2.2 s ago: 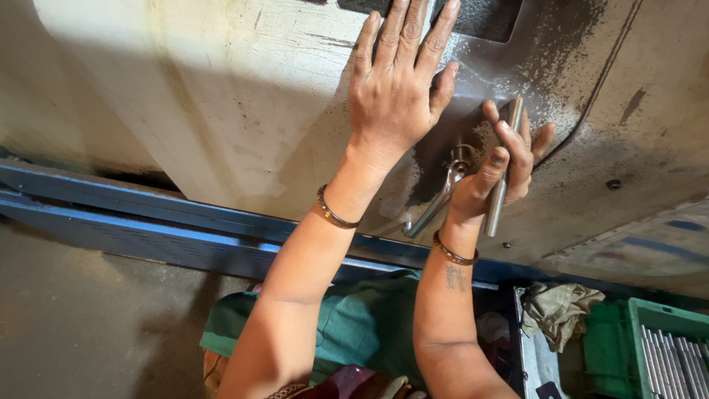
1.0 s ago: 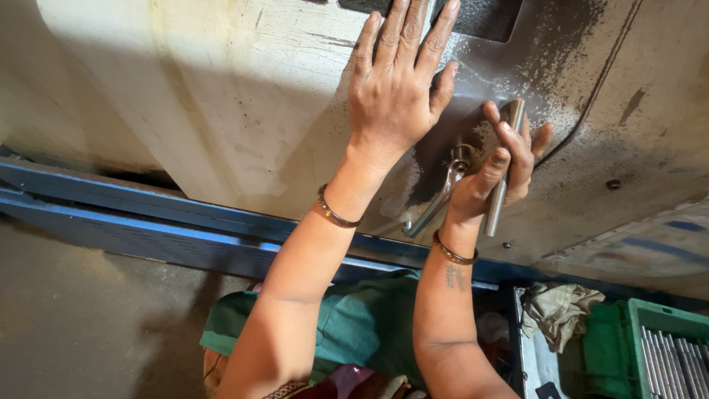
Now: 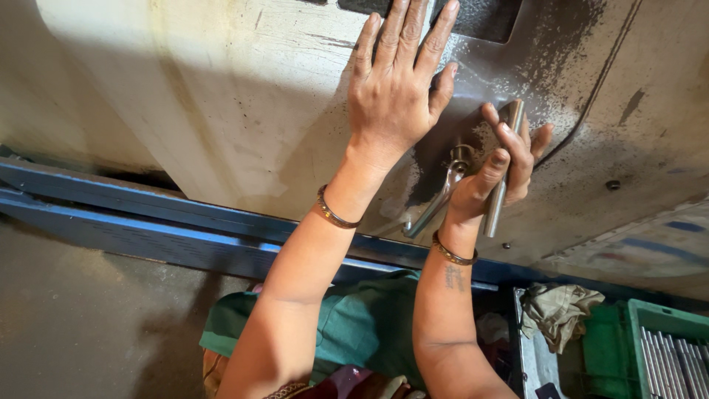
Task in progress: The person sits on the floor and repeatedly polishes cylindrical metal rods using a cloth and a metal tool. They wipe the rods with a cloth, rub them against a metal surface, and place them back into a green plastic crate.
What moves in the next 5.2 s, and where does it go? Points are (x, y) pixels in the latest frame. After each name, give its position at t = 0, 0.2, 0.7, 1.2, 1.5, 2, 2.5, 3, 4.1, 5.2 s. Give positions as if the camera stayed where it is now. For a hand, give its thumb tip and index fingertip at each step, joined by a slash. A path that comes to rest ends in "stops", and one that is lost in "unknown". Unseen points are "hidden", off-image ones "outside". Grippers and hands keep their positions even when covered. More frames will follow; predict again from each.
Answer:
plain steel rod: (503, 168) (503, 168) (503, 168) (503, 169) (503, 168) (504, 169) (502, 168) (502, 169) (500, 176) (384, 181)
right hand: (502, 156)/(495, 128) (501, 156)/(495, 130) (502, 154)/(496, 130) (504, 156)/(496, 129) (502, 157)/(495, 131) (503, 157)/(496, 130) (502, 156)/(495, 129) (502, 155)/(494, 129) (503, 168)/(476, 128) (466, 139)/(397, 169)

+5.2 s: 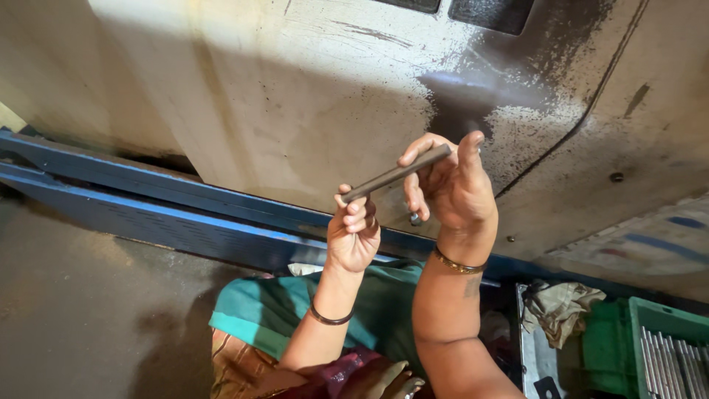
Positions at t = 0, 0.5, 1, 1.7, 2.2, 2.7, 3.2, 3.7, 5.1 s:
plain steel rod: (395, 174) (398, 176) (408, 171) (422, 175) (420, 171) (418, 174) (421, 174) (420, 173) (533, 169)
left hand: (334, 199)/(343, 191) (337, 198)/(344, 192) (361, 223)/(368, 211) (398, 237)/(400, 228) (383, 230)/(384, 218) (384, 234)/(385, 223) (387, 235)/(389, 223) (388, 234)/(390, 222) (440, 181)/(438, 158)
right hand: (478, 134)/(409, 162) (457, 134)/(415, 161) (456, 127)/(420, 137) (444, 139)/(421, 139) (427, 140)/(426, 144) (427, 141)/(422, 145) (430, 143)/(425, 144) (429, 142)/(424, 143) (558, 187)/(533, 159)

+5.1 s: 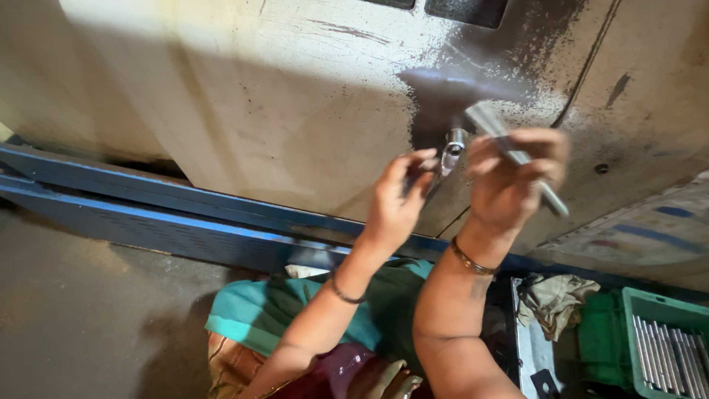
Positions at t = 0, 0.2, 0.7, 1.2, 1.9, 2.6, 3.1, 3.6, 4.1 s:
plain steel rod: (517, 161) (582, 165) (552, 136) (567, 125) (550, 136) (398, 82) (345, 41) (387, 13) (358, 13)
machined steel rod: hidden hidden hidden hidden hidden (339, 6) (342, 7) (368, 32) (345, 37)
beige sliding machine door with metal handle: (333, 94) (334, 94) (333, 86) (321, 84) (154, 69) (95, 49) stops
left hand: (428, 176)/(425, 153) (462, 170)/(444, 136) (469, 170)/(456, 137) (477, 161)/(470, 163) (304, 114)/(304, 113) (209, 100)/(206, 110) (205, 110)/(201, 123) stops
right hand: (542, 177)/(517, 151) (587, 174)/(587, 145) (533, 133)/(564, 102) (544, 123)/(589, 94) (533, 133)/(559, 101) (386, 42)/(373, 48) outside outside/(387, 5) outside/(355, 7)

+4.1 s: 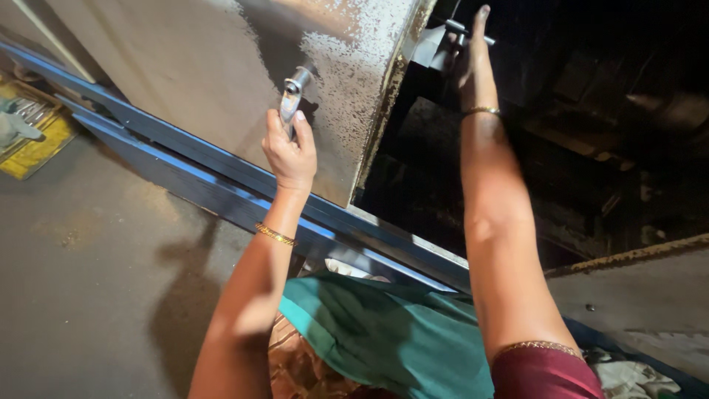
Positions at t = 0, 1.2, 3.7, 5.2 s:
plain steel rod: (470, 32) (456, 22) hidden hidden
machined steel rod: (452, 58) (441, 43) hidden (597, 226)
beige sliding machine door with metal handle: (216, 39) (216, 39) (172, 40) outside
left hand: (300, 112)/(291, 122) (295, 109)/(286, 120) (292, 99)/(291, 90) (397, 205)/(394, 201)
right hand: (492, 5)/(466, 23) (414, 26)/(491, 2) outside (584, 219)/(662, 165)

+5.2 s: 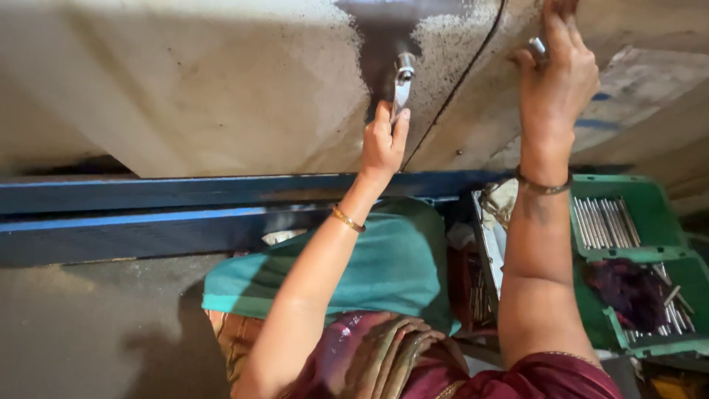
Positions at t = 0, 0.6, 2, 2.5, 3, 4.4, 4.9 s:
machined steel rod: (538, 48) hidden hidden (443, 235) hidden (437, 237) (438, 237)
beige sliding machine door with metal handle: (271, 50) (247, 99) stops
small black metal gauge: (502, 281) (502, 281) (502, 281) (502, 281) (491, 285) (417, 212) (421, 215)
left hand: (405, 111)/(399, 111) (399, 177)/(367, 154) (440, 234)/(428, 236) (432, 228)/(434, 214) (439, 243)/(444, 236) (423, 194)/(423, 221) (425, 197)/(423, 224)
right hand: (521, 59)/(551, 7) (673, 243)/(695, 228) (424, 242)/(426, 232) (434, 246)/(436, 241) (476, 293)/(493, 294) (439, 249)/(441, 234) (441, 247)/(441, 233)

